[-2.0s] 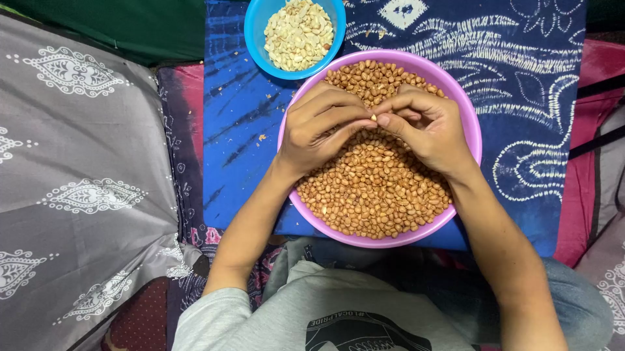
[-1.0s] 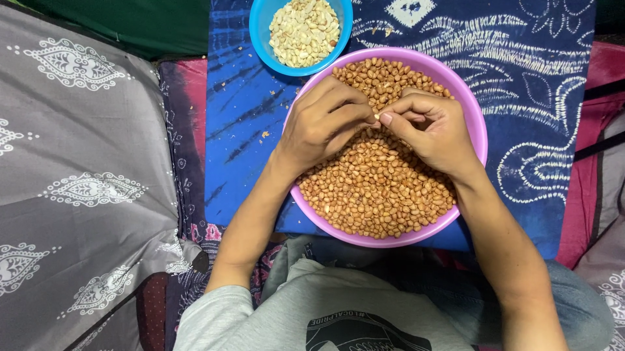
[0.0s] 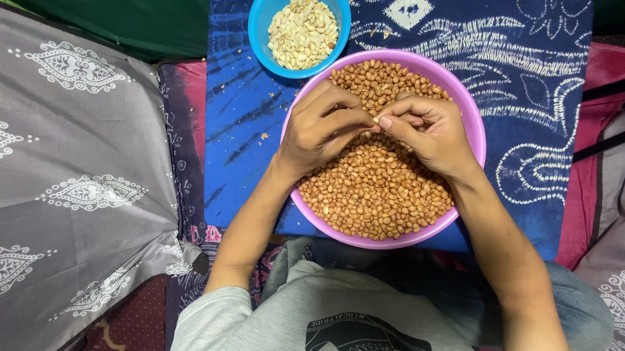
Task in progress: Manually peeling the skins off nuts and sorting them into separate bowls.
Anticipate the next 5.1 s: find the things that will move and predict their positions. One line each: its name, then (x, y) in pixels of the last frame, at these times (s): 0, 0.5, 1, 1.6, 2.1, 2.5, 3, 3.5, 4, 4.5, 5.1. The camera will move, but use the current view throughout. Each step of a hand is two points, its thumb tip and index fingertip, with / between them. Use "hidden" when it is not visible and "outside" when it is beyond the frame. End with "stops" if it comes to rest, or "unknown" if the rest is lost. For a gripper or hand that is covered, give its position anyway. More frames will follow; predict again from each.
partly peeled peanut: (376, 120) (377, 113) (380, 107) (376, 111) (374, 112) (378, 115) (383, 107) (381, 117) (379, 116) (382, 131) (377, 141)
left hand: (374, 124)/(371, 121) (373, 118)/(372, 112) (369, 113)/(372, 108) (372, 122)/(375, 115) (370, 119)/(371, 113) (370, 115)/(371, 111) (370, 111)/(381, 104) (375, 121)/(375, 110) (371, 119)/(376, 112) (374, 131)/(374, 125) (373, 141)/(373, 137)
right hand: (382, 125)/(377, 123) (383, 118)/(378, 115) (386, 112)/(383, 108) (382, 116)/(381, 112) (380, 115)/(380, 113) (384, 116)/(384, 113) (385, 112)/(382, 111) (385, 118)/(386, 113) (382, 121)/(384, 113) (380, 130)/(385, 123) (375, 139)/(382, 136)

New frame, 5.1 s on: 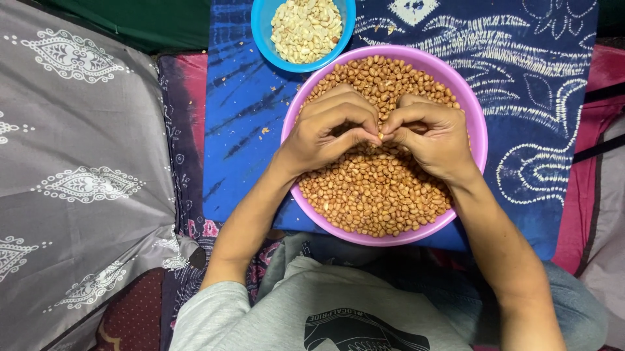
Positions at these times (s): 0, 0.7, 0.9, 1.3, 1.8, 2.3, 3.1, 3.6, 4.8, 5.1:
partly peeled peanut: (381, 136) (384, 118) (390, 110) (401, 96) (385, 101) (382, 103) (380, 103) (379, 105) (383, 109) (379, 112)
left hand: (377, 135)/(377, 132) (377, 121)/(384, 112) (370, 105)/(378, 97) (368, 109)/(377, 99) (373, 106)/(385, 95) (371, 101)/(381, 99) (371, 109)/(381, 102) (370, 108)/(379, 103) (373, 114)/(378, 107) (371, 113)/(374, 111)
right hand: (378, 134)/(385, 131) (383, 119)/(388, 113) (403, 103)/(395, 87) (411, 98)/(395, 65) (393, 112)/(393, 102) (388, 113)/(391, 101) (385, 105)/(386, 103) (387, 106)/(389, 106) (387, 108)/(417, 99) (385, 115)/(418, 103)

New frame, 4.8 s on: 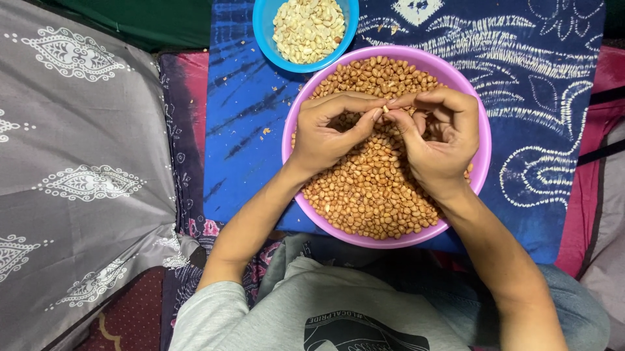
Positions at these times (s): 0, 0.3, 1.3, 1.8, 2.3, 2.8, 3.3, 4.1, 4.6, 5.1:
partly peeled peanut: (386, 109) (381, 112) (385, 107) (378, 107) (363, 131) (351, 150) (352, 145) (372, 120) (379, 115) (374, 122)
left hand: (375, 114)/(381, 107) (373, 113)/(376, 111) (377, 112)/(380, 102) (372, 102)/(375, 89) (367, 96)/(370, 82) (343, 134)/(348, 127) (344, 138)/(352, 130) (364, 124)/(372, 122) (369, 121)/(376, 115) (368, 121)/(372, 119)
right hand: (389, 108)/(420, 100) (387, 115)/(421, 103) (390, 106)/(431, 86) (383, 108)/(409, 96) (394, 90)/(395, 86) (376, 134)/(369, 128) (363, 146)/(363, 138) (378, 123)/(379, 113) (384, 117)/(386, 110) (384, 119)/(382, 117)

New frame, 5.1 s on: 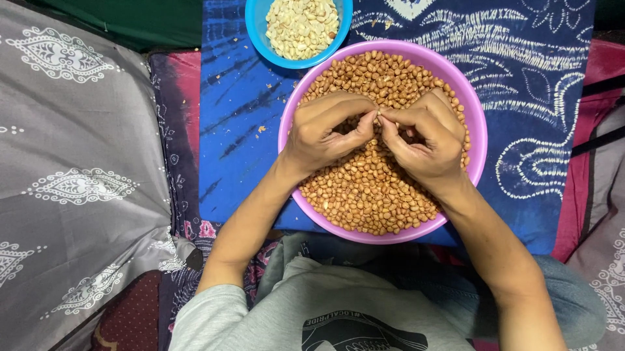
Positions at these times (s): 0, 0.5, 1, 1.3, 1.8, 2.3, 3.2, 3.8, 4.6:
partly peeled peanut: (378, 114) (385, 108) (380, 112) (383, 108) (381, 112) (382, 106) (375, 102) (339, 72) hidden
left hand: (371, 113)/(375, 111) (372, 113)/(380, 108) (371, 110)/(379, 109) (371, 112)/(380, 108) (372, 112)/(377, 109) (356, 105)/(353, 115) (359, 108)/(376, 105) (320, 64)/(331, 53) (344, 78)/(344, 59)
right hand: (386, 112)/(384, 110) (385, 114)/(389, 108) (384, 114)/(385, 109) (384, 111)/(387, 106) (383, 114)/(385, 110) (386, 116)/(387, 108) (380, 113)/(382, 108) (352, 86)/(352, 79) (376, 66)/(347, 38)

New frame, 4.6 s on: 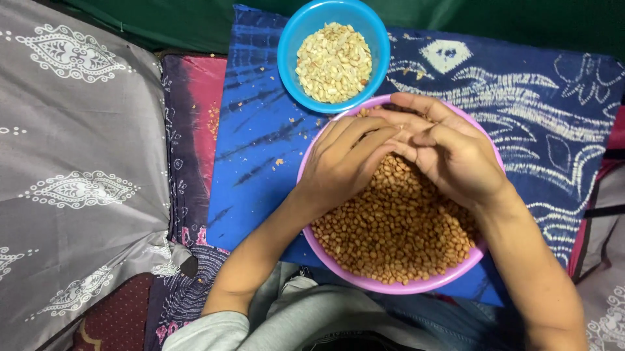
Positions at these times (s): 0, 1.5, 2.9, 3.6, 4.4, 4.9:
left hand: (392, 145)/(397, 129) (406, 158)/(408, 154) (406, 172)/(410, 164) (403, 174)/(409, 166) (408, 170)/(418, 159) (412, 175)/(420, 167)
right hand: (424, 134)/(394, 97) (416, 165)/(420, 149) (413, 164)/(415, 163) (410, 166)/(414, 163) (416, 164)/(412, 157) (416, 166)/(420, 155)

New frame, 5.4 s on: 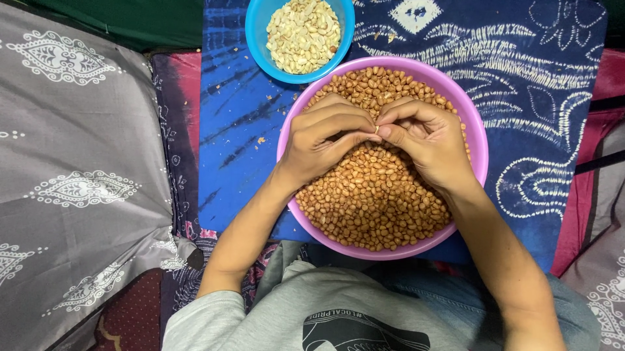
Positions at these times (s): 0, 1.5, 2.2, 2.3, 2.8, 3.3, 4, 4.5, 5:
left hand: (374, 136)/(375, 130) (374, 142)/(377, 135) (371, 143)/(382, 128) (372, 143)/(380, 127) (353, 112)/(357, 109) (338, 118)/(351, 92) (364, 124)/(367, 110) (343, 112)/(353, 109) (350, 128)/(353, 125)
right hand: (382, 129)/(382, 123) (387, 134)/(378, 133) (381, 135)/(372, 135) (380, 135)/(371, 138) (393, 115)/(392, 101) (369, 124)/(360, 94) (371, 115)/(375, 94) (373, 107)/(365, 101) (374, 131)/(365, 117)

